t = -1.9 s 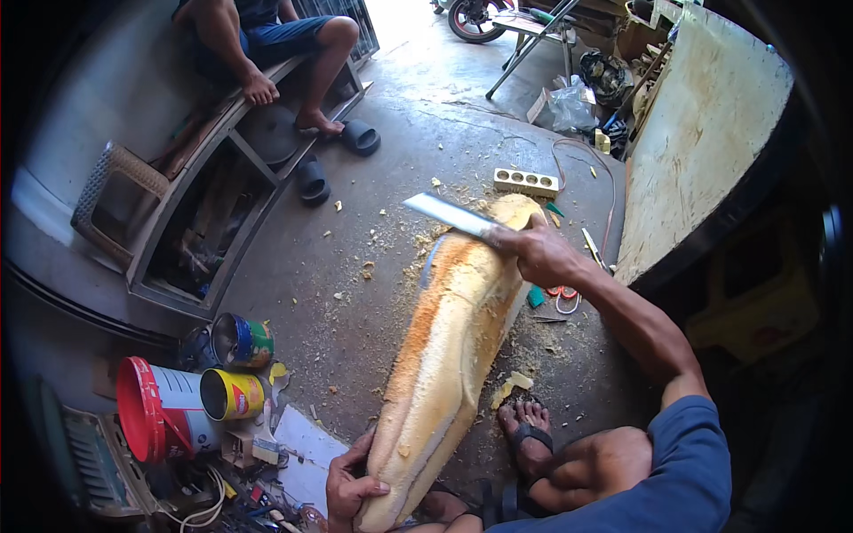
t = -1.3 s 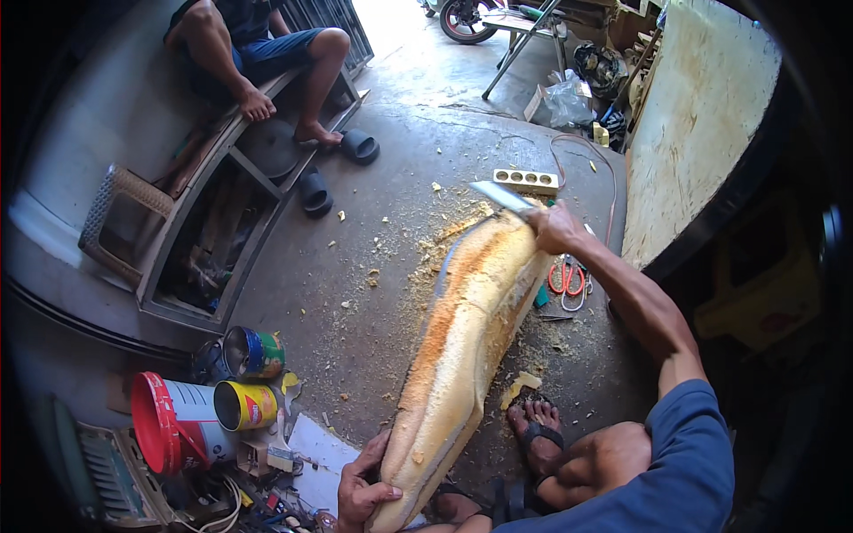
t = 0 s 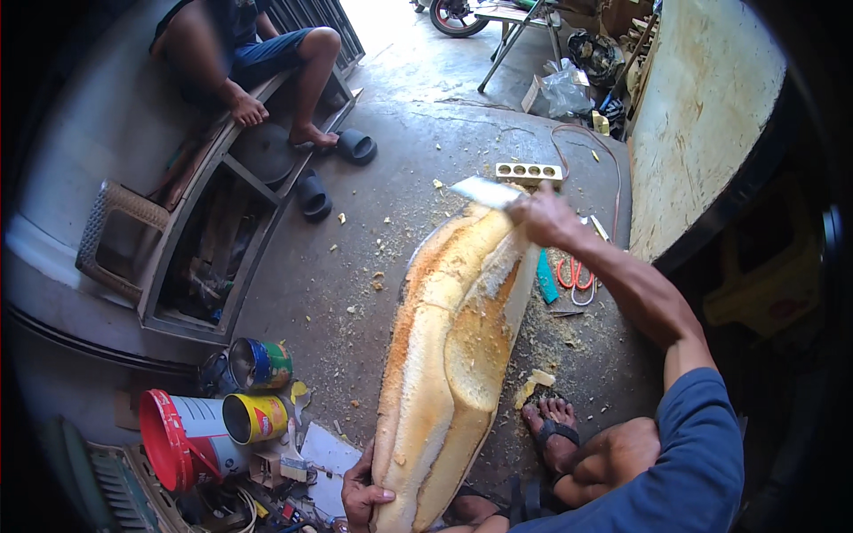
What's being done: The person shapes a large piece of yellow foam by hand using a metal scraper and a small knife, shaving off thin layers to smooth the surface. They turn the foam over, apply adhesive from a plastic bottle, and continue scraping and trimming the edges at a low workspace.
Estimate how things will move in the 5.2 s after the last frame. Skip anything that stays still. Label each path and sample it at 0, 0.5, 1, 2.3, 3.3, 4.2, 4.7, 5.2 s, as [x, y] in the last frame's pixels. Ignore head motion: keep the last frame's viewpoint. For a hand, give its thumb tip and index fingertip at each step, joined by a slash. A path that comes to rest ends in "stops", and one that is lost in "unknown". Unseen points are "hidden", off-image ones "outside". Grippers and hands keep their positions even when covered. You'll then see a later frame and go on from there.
large yellow foam seat cushion: [449, 357] [438, 361] [430, 374] [443, 365] [411, 316] [340, 248] [362, 289] [394, 327]
long flat metal scraper blade: [500, 199] [397, 327] [408, 264] [422, 246] [544, 281] [436, 379] [523, 236] [545, 298]
left hand: [382, 492]/[381, 435] [382, 494]/[385, 432] [377, 517]/[373, 451] [411, 505]/[379, 465] [361, 431]/[371, 424] [171, 337]/[193, 315] [237, 399]/[253, 377] [336, 420]/[334, 423]
right hand: [525, 214]/[511, 211] [457, 300]/[421, 299] [477, 268]/[431, 266] [486, 256]/[443, 259] [564, 322]/[564, 302] [471, 404]/[467, 394] [523, 273]/[534, 268] [560, 341]/[568, 336]

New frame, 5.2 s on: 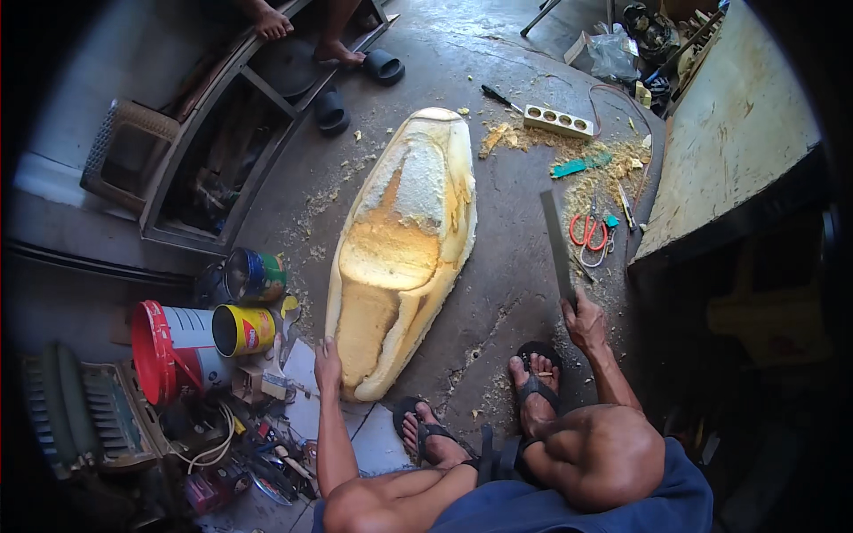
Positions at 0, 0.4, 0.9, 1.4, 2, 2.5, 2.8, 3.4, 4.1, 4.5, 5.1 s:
large yellow foam seat cushion: [400, 251] [416, 271] [421, 279] [419, 280] [415, 279] [419, 276] [419, 278] [427, 274] [429, 269] [408, 297] [400, 284]
long flat metal scraper blade: [558, 253] [565, 258] [458, 216] [463, 189] [438, 285] [478, 165] [453, 248] [559, 174] [571, 214] stops
left hand: [325, 337]/[323, 341] [353, 366]/[351, 371] [366, 331]/[342, 326] [366, 334]/[339, 325] [358, 345]/[333, 333] [359, 343]/[334, 331] [356, 345]/[334, 332] [355, 342]/[334, 331] [367, 335]/[343, 323] [373, 324]/[345, 312] [313, 412]/[286, 418]
right hand: [564, 301]/[573, 298] [569, 300]/[574, 282] [480, 266]/[488, 232] [450, 196]/[452, 185] [441, 288]/[430, 278] [476, 182]/[470, 169] [452, 266]/[445, 257] [549, 181]/[558, 176] [496, 164]/[508, 151] [424, 244]/[420, 222] [547, 285]/[551, 254]

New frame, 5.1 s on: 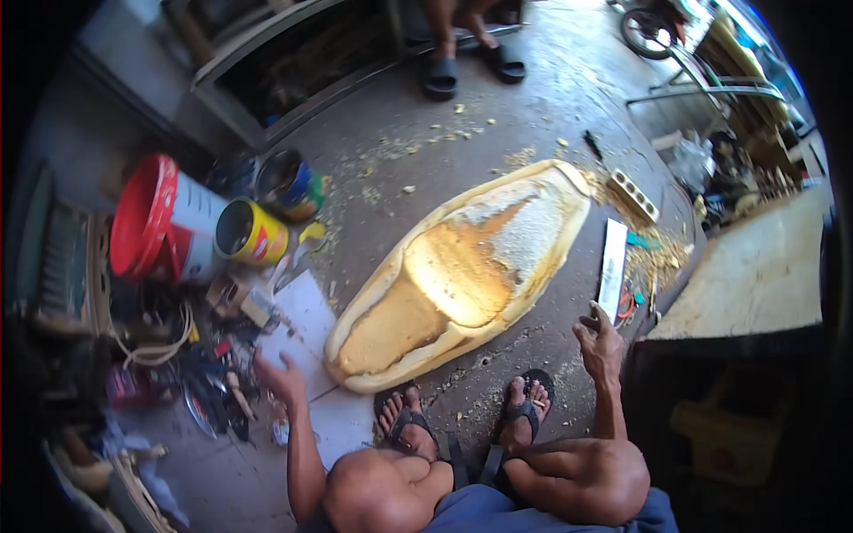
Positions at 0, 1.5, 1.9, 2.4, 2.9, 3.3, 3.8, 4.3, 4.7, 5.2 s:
clear plastic bottle of amber adhesive: [279, 420] [422, 374] [428, 377] [423, 376] [424, 375] [426, 371] [425, 370] [425, 370] [425, 368] [430, 355]
left hand: [286, 353]/[254, 349] [447, 337]/[437, 351] [451, 339]/[448, 354] [445, 339]/[436, 354] [444, 338]/[437, 350] [445, 339]/[440, 348] [445, 340]/[435, 355] [442, 337]/[434, 358] [444, 339]/[436, 357] [449, 331]/[444, 335]
right hand: [578, 327]/[592, 303] [466, 315]/[456, 312] [468, 318]/[460, 312] [465, 316]/[456, 312] [464, 317]/[456, 313] [465, 318]/[457, 314] [464, 319]/[456, 313] [463, 317]/[456, 312] [462, 317]/[455, 313] [465, 312]/[461, 294]

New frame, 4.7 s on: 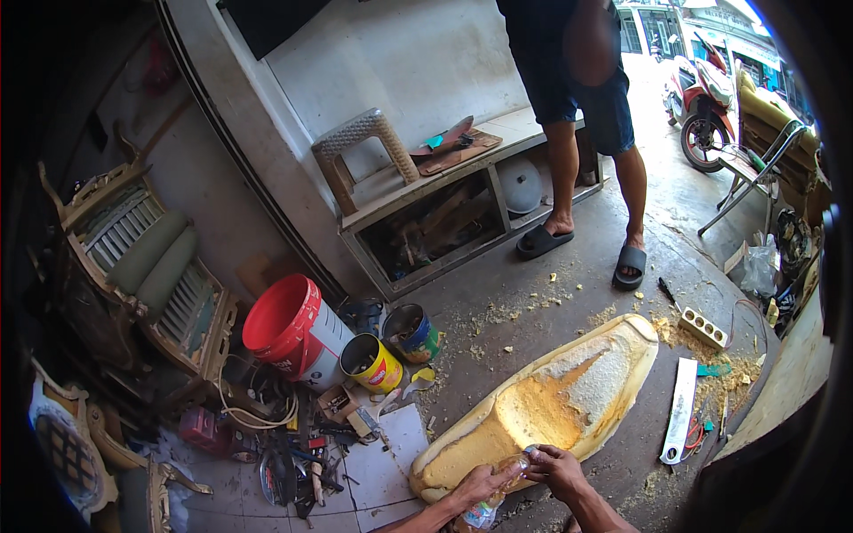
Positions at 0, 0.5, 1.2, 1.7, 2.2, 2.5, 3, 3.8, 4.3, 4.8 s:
clear plastic bottle of amber adhesive: [494, 492] [501, 480] [537, 448] [527, 453] [515, 450] [513, 455] [513, 454] [351, 469] [365, 470] [355, 469]
left hand: [516, 468]/[507, 486] [520, 460]/[517, 467] [549, 464]/[549, 443] [539, 461]/[534, 439] [527, 459]/[524, 441] [526, 462]/[524, 444] [525, 460]/[520, 444] [339, 447]/[341, 451] [347, 462]/[333, 468] [435, 443]/[417, 434]
right hand: [534, 452]/[530, 450] [536, 445]/[536, 433] [560, 448]/[565, 412] [546, 451]/[554, 420] [535, 452]/[541, 423] [535, 453]/[542, 426] [535, 454]/[542, 430] [579, 440]/[596, 411] [603, 416]/[625, 385] [579, 428]/[597, 399]

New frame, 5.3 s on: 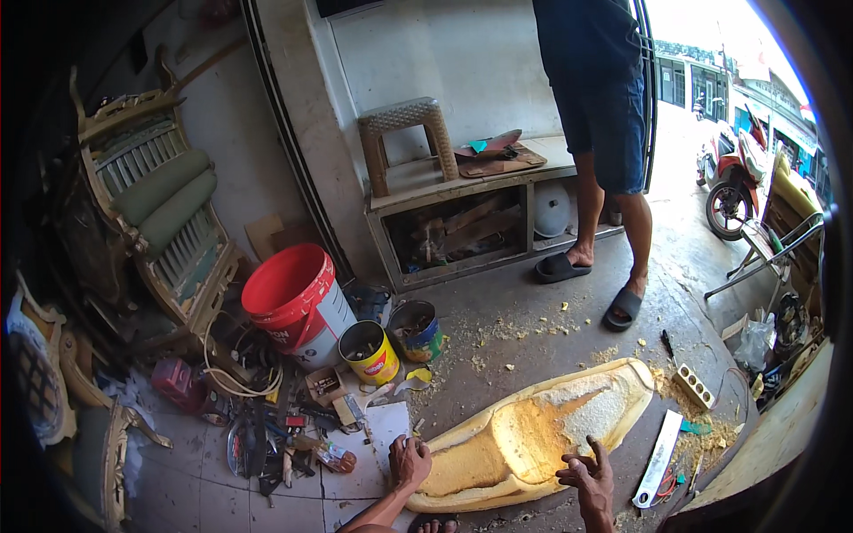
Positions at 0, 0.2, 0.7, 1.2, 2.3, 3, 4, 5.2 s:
large yellow foam seat cushion: [530, 437] [530, 438] [530, 434] [525, 448] [504, 459] [520, 459] [505, 452] [510, 449]
left hand: [423, 446]/[416, 443] [422, 446]/[416, 444] [480, 449]/[473, 431] [458, 428]/[444, 435] [584, 446]/[592, 444] [564, 445]/[575, 443] [570, 451]/[576, 446] [572, 449]/[578, 446]
right hand: [574, 462]/[591, 438] [570, 463]/[586, 440] [584, 465]/[599, 441] [601, 480]/[614, 459] [581, 471]/[591, 455] [571, 456]/[574, 443] [547, 522]/[564, 504] [554, 518]/[568, 503]

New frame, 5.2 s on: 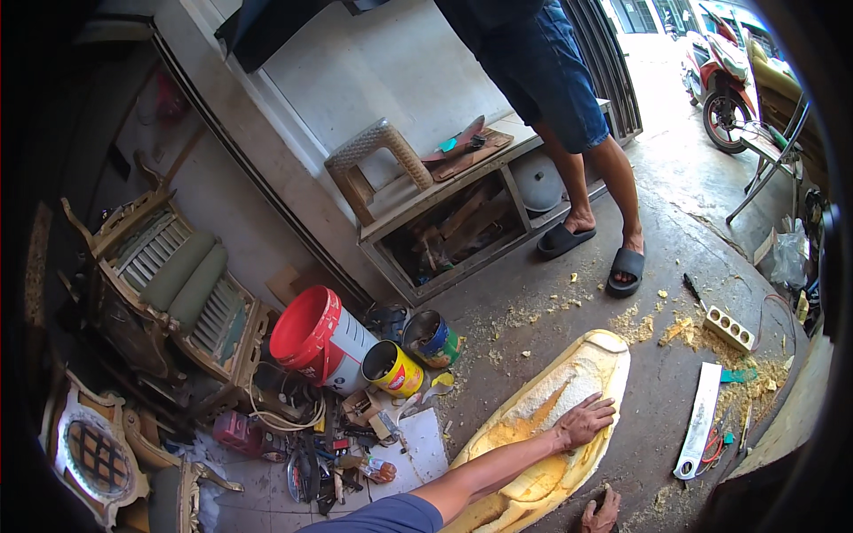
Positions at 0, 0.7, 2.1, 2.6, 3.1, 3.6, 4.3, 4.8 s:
clear plastic bottle of amber adhesive: [373, 468] [373, 468] [417, 412] [505, 442] [503, 458] [524, 462] [518, 470] [430, 457]
left hand: [602, 426]/[609, 421] [604, 425]/[611, 421] [447, 428]/[436, 418] [514, 465]/[501, 447] [514, 478]/[507, 451] [520, 491]/[518, 472] [511, 488]/[505, 477] [429, 443]/[414, 426]
right hand: [594, 501]/[608, 483] [594, 501]/[609, 482] [561, 441]/[560, 419] [591, 444]/[592, 426] [566, 451]/[574, 429] [549, 453]/[566, 425] [547, 457]/[557, 440] [611, 451]/[621, 429]

